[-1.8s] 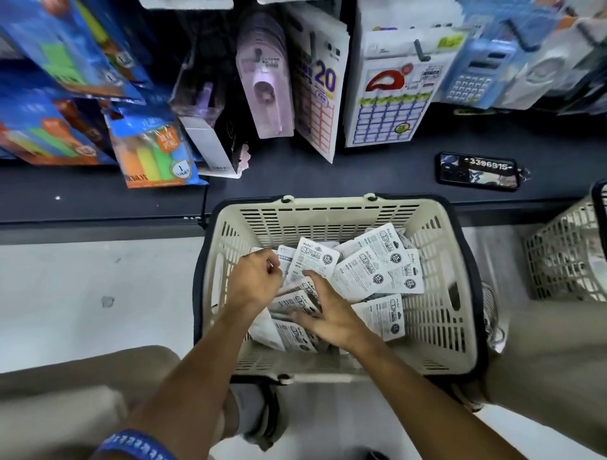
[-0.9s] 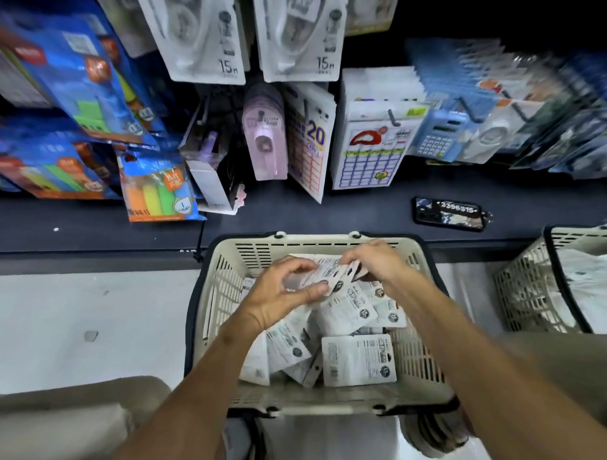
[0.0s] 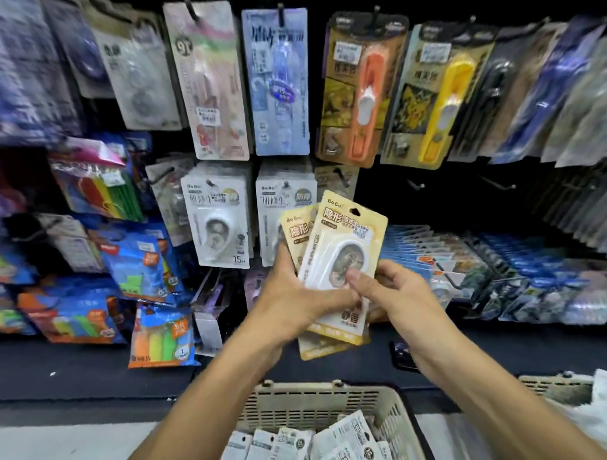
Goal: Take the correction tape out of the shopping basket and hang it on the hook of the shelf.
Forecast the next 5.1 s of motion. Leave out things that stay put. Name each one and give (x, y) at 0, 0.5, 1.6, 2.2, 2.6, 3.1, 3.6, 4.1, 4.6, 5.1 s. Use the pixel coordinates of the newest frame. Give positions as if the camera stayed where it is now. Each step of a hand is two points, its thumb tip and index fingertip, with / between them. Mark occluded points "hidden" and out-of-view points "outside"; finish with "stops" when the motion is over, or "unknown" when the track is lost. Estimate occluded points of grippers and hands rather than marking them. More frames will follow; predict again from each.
bunch of yellow correction tape packs: (337, 270) (326, 240) (314, 234) (278, 233) (346, 235) (350, 230) (342, 205) (333, 233) stops
left hand: (359, 296)/(326, 242) (292, 242)/(292, 225) (291, 226)/(291, 209) (273, 210)/(271, 195) (299, 221)/(289, 189) (279, 251)/(284, 200) (282, 255)/(285, 202) (280, 312)/(285, 263) outside outside/(300, 454)
right hand: (351, 273)/(344, 264) (355, 223)/(345, 213) (332, 238)/(332, 237) (351, 246)/(368, 226) (354, 240)/(368, 228) (357, 231)/(365, 213) (342, 249)/(330, 213) (340, 334)/(330, 314) outside/(361, 421) (332, 459)/outside

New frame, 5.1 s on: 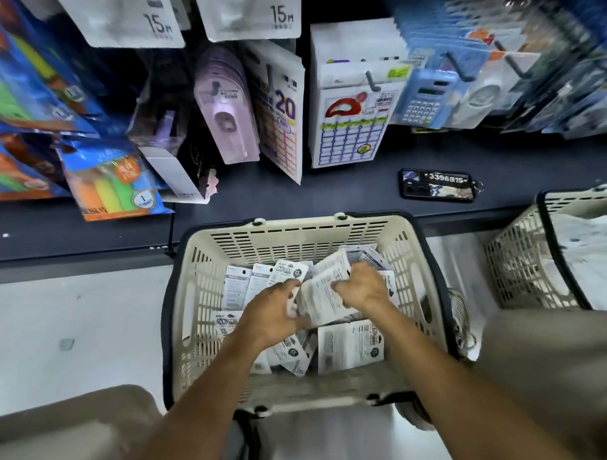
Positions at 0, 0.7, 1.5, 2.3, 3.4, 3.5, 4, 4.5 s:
stack of yellow correction tape packs: (324, 290) (295, 290) (300, 292) (279, 305) (287, 285) (288, 286) (259, 286) (275, 286)
left hand: (311, 321)/(301, 284) (310, 300)/(294, 278) (297, 264)/(308, 276) (295, 305)/(281, 282) (277, 292)/(286, 278) (271, 274)/(289, 273) (279, 276)/(249, 275) (293, 288)/(273, 268)
right hand: (334, 286)/(343, 289) (351, 315)/(337, 294) (324, 296)/(319, 295) (383, 298)/(383, 276) (324, 282)/(325, 284) (327, 287)/(324, 291) (346, 323)/(338, 313) (328, 282)/(321, 285)

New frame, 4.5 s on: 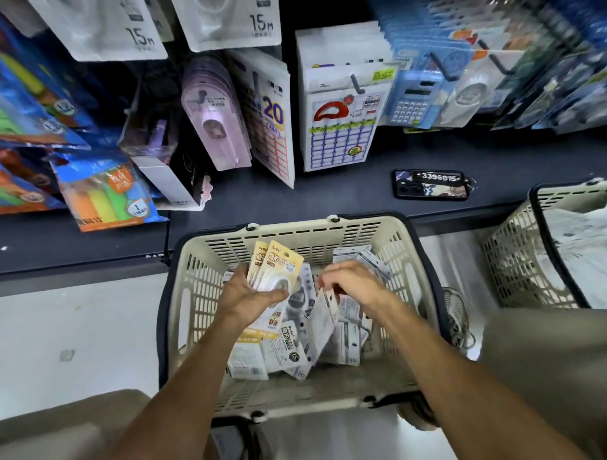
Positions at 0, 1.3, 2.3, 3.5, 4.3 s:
stack of yellow correction tape packs: (271, 289) outside outside (208, 40) outside
white correction tape pack: (321, 322) outside outside outside outside
left hand: (288, 291)/(268, 272) outside outside outside outside
right hand: (323, 284)/(316, 287) outside outside outside outside

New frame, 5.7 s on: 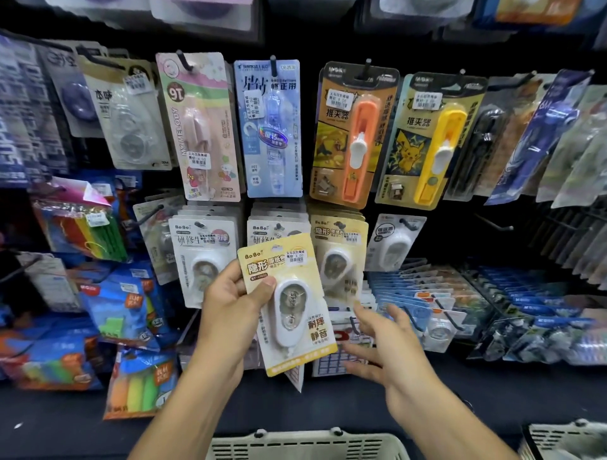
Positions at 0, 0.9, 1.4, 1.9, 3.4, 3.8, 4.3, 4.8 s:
stack of yellow correction tape packs: (286, 304) (336, 265) (332, 233) (331, 243) hidden hidden hidden hidden
left hand: (270, 278)/(272, 258) (284, 296)/(284, 256) (283, 310)/(288, 252) (273, 314)/(273, 260) outside outside outside outside
right hand: (347, 303)/(370, 289) (362, 310)/(380, 297) (343, 279)/(321, 242) (350, 288)/(330, 252) outside outside outside outside

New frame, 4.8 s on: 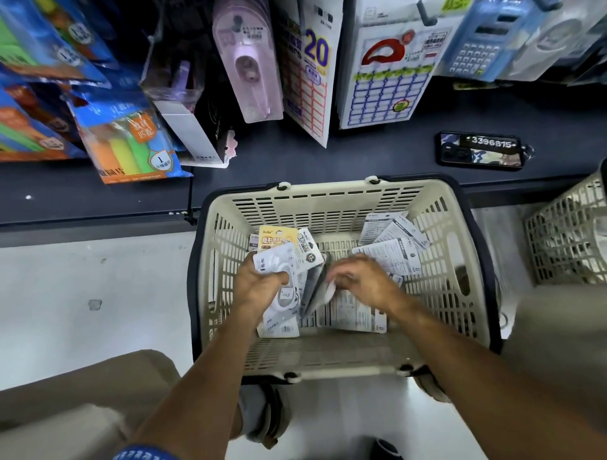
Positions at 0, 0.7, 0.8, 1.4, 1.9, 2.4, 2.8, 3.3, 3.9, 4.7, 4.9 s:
yellow correction tape pack: (277, 239) (291, 255) (288, 253) (292, 248) (290, 244) (287, 240) (315, 201) outside hidden hidden hidden
white correction tape pack: (279, 285) (302, 339) (298, 338) (283, 341) (328, 345) (296, 337) (332, 293) (472, 122) hidden hidden hidden
white correction tape pack: (318, 287) (291, 294) (288, 294) (285, 297) hidden hidden hidden hidden hidden hidden hidden
white correction tape pack: hidden (350, 313) (350, 313) (362, 272) (309, 294) (297, 291) (319, 259) outside hidden hidden outside
white correction tape pack: hidden hidden hidden hidden hidden (357, 273) (406, 239) outside outside hidden hidden
left hand: (289, 277)/(281, 258) (308, 272)/(270, 264) (305, 272)/(264, 263) (304, 278)/(267, 253) (323, 269)/(312, 276) (313, 273)/(292, 260) (343, 245)/(315, 223) outside unknown
right hand: (336, 283)/(324, 279) (367, 298)/(362, 286) (369, 300)/(365, 290) (375, 253)/(395, 253) (330, 260)/(326, 241) (341, 290)/(355, 303) (405, 235)/(413, 212) outside outside unknown

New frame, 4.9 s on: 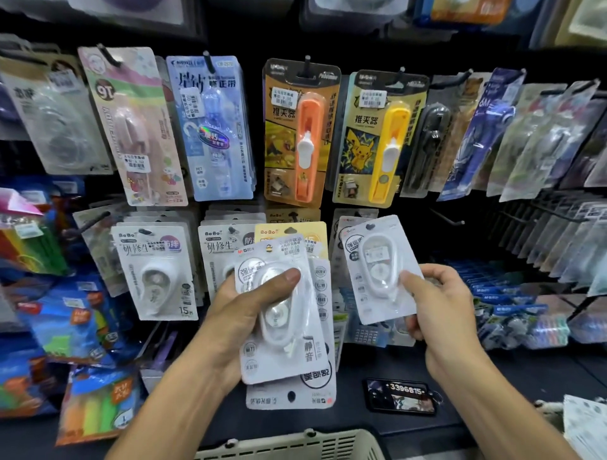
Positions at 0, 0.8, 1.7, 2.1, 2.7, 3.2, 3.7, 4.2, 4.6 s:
yellow correction tape pack: (296, 235) (282, 243) (261, 279) (278, 281) (281, 266) (274, 280) (313, 289) (310, 274) (305, 281)
white correction tape pack: (292, 391) (293, 324) (300, 292) (373, 272) (325, 315) (372, 271) (363, 247) stops
white correction tape pack: (279, 313) (366, 267) (364, 232) (364, 232) (364, 232) hidden hidden hidden hidden
left hand: (302, 288)/(290, 271) (294, 312)/(279, 264) (297, 276)/(275, 254) (287, 298)/(280, 265) (309, 291)/(302, 269) (278, 274)/(273, 256) (314, 285)/(305, 272) (271, 293)/(252, 254) (254, 295)/(247, 256)
right hand: (398, 274)/(409, 272) (375, 275)/(377, 277) (312, 327)/(311, 314) (409, 256)/(399, 254) (325, 322)/(333, 290) (384, 272)/(393, 268) (307, 310)/(318, 277) (315, 284)/(329, 256) (311, 288)/(326, 257)

